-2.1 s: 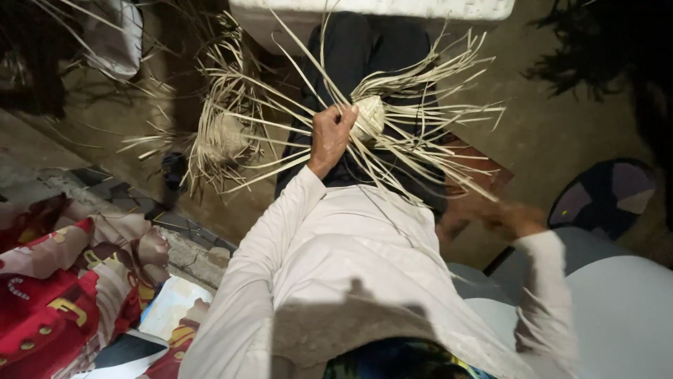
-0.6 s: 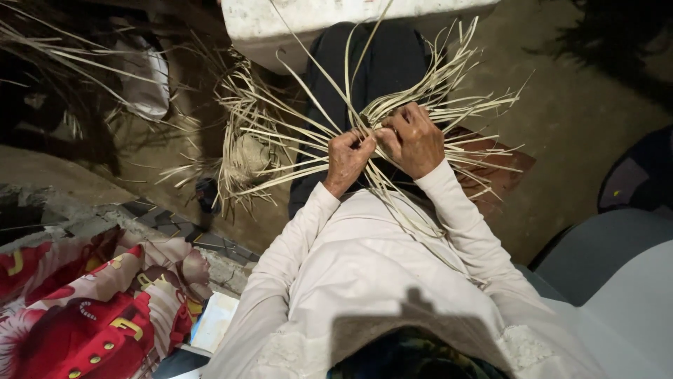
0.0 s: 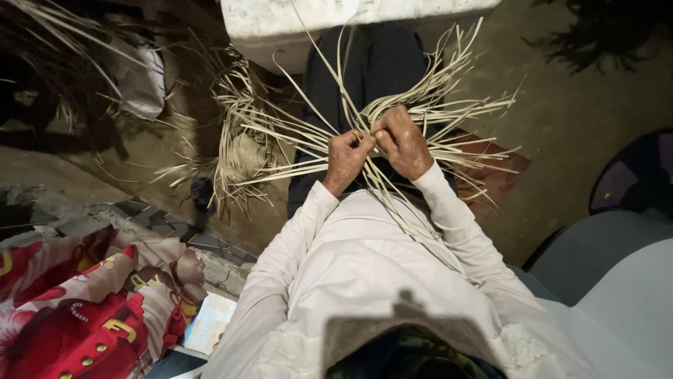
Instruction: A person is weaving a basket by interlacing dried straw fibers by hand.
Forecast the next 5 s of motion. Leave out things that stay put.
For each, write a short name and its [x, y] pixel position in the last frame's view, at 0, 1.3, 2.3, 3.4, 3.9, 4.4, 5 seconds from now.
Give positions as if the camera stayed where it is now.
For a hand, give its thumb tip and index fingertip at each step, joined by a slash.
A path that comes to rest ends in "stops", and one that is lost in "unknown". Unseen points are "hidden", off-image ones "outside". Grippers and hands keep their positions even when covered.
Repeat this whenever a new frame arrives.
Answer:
partly woven straw basket with loose strands: [376, 135] [370, 138] [357, 137] [364, 138] stops
left hand: [375, 136]/[369, 150] [348, 137]/[339, 135] [349, 151]/[348, 149] [350, 142]/[353, 146] [359, 152]/[358, 150] [354, 143]/[355, 144] [353, 140]/[348, 154]
right hand: [375, 133]/[378, 131] [350, 206]/[361, 196] [348, 140]/[351, 139] [364, 151]/[381, 151] [338, 146]/[347, 151] [353, 150]/[363, 142] [366, 150]/[371, 147]

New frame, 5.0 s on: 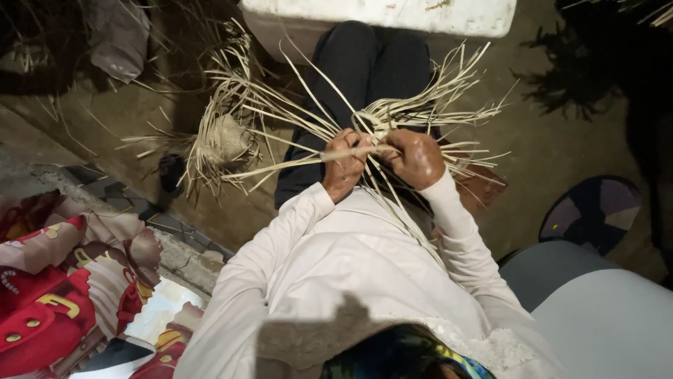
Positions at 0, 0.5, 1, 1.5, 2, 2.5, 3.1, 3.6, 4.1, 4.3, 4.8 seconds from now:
left hand: [371, 137]/[363, 150] [369, 151]/[364, 153] [366, 144]/[363, 149] [372, 138]/[361, 152] [368, 138]/[364, 152] [365, 140]/[365, 138] [366, 137]/[362, 149] [373, 141]/[368, 150] [377, 151]/[373, 153] stops
right hand: [382, 149]/[386, 147] [368, 144]/[375, 145] [373, 139]/[376, 133] [382, 150]/[388, 144] [376, 149]/[382, 148] [646, 189]/[604, 169] [388, 148]/[387, 146] [378, 141]/[383, 137] [376, 143]/[392, 144] [380, 144]/[393, 147] [382, 144]/[401, 147]

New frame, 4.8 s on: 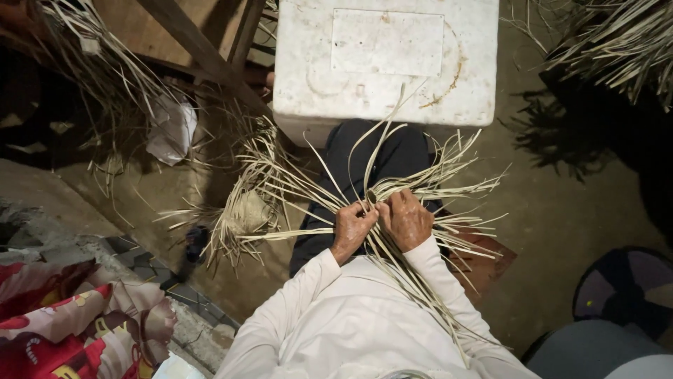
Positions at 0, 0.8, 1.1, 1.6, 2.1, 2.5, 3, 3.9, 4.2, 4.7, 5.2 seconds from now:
partly woven straw basket with loose strands: [381, 206] [382, 209] [382, 211] [382, 212] [383, 209] [377, 209] [374, 208] [372, 205] [367, 205] [365, 200] [363, 197]
left hand: [377, 212]/[373, 214] [379, 214]/[376, 221] [379, 219]/[376, 225] [383, 216]/[377, 227] [380, 216]/[378, 222] [367, 211]/[356, 204] [359, 203]/[345, 203] [357, 210]/[353, 220] [354, 216]/[355, 216] [355, 216]/[352, 224] [349, 211]/[351, 209]
right hand: [378, 207]/[395, 209] [379, 209]/[387, 208] [379, 210]/[390, 213] [381, 217]/[384, 215] [360, 237]/[366, 236] [366, 260]/[356, 247] [373, 265]/[374, 255] [361, 224]/[364, 219] [354, 211]/[355, 204] [351, 210]/[355, 204] [356, 224]/[358, 221]

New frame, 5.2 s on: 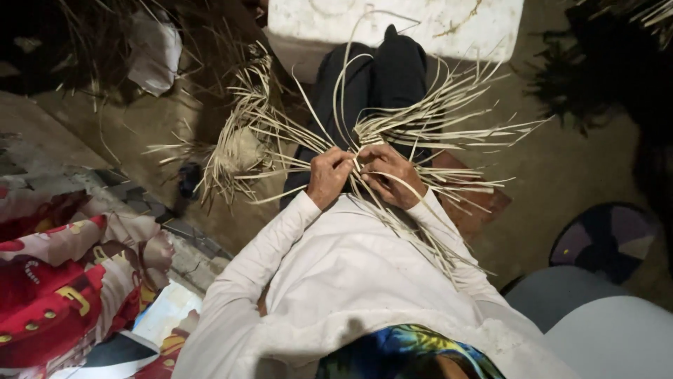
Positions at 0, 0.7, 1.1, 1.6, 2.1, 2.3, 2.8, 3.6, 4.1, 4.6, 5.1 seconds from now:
partly woven straw basket with loose strands: [368, 147] [370, 147] [367, 149] [374, 154] [367, 155] [364, 154] [363, 146] [360, 143] [355, 142] [356, 147] [356, 147]
left hand: [351, 162]/[354, 160] [355, 156]/[356, 158] [362, 159]/[362, 161] [367, 167]/[367, 169] [358, 167]/[353, 168] [355, 167]/[350, 170] [354, 153]/[349, 167] [356, 157]/[357, 158] [353, 160]/[349, 160] [353, 151]/[347, 162] [351, 150]/[348, 162]
right hand: [360, 175]/[362, 172] [367, 174]/[373, 171] [368, 173]/[376, 168] [373, 158]/[375, 166] [357, 165]/[361, 155] [355, 166]/[364, 161] [357, 175]/[361, 169] [362, 156]/[367, 157] [354, 149]/[355, 140] [371, 164]/[375, 162] [365, 164]/[372, 164]

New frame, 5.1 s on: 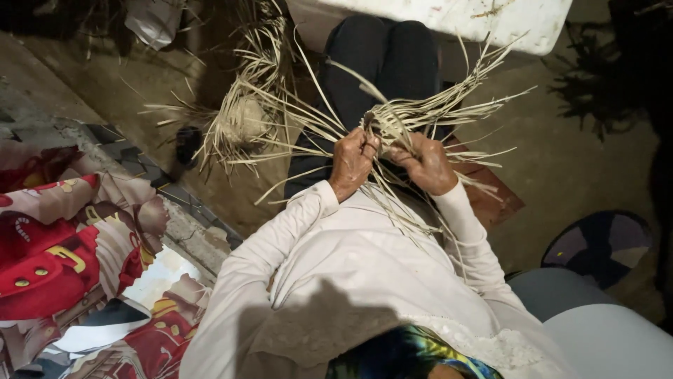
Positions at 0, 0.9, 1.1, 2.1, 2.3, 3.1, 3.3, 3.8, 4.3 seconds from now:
left hand: [377, 137]/[372, 150] [374, 143]/[368, 150] [376, 142]/[369, 150] [376, 144]/[372, 148] [376, 144]/[374, 146] [379, 144]/[375, 144] [382, 138]/[375, 142] [375, 155]/[361, 155] [368, 148]/[364, 154]
right hand: [391, 154]/[398, 155] [393, 132]/[399, 137] [397, 137]/[402, 143] [380, 135]/[396, 139] [385, 134]/[394, 137] [371, 152]/[381, 155] [348, 227]/[346, 216] [375, 213]/[380, 206] [385, 188]/[384, 182]

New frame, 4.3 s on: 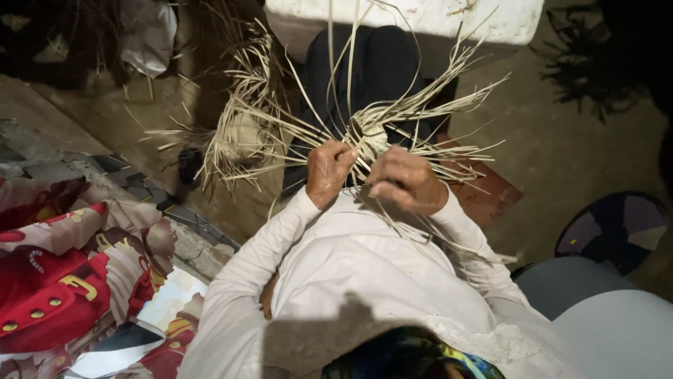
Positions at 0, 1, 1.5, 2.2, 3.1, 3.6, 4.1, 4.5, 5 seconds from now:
partly woven straw basket with loose strands: [368, 141] [367, 147] [383, 141] [378, 131] stops
left hand: [355, 151]/[352, 157] [355, 161]/[358, 160] [363, 153]/[364, 159] [365, 146]/[367, 153] [369, 148]/[366, 149] [366, 148]/[363, 150] [362, 140]/[361, 148] [364, 144]/[362, 154] [367, 150]/[360, 153]
right hand: [370, 190]/[369, 184] [361, 169]/[371, 166] [383, 154]/[389, 154] [376, 162]/[384, 165] [370, 150]/[372, 139] [364, 154]/[371, 146] [382, 147]/[386, 148] [375, 157]/[382, 156] [369, 148]/[376, 143]

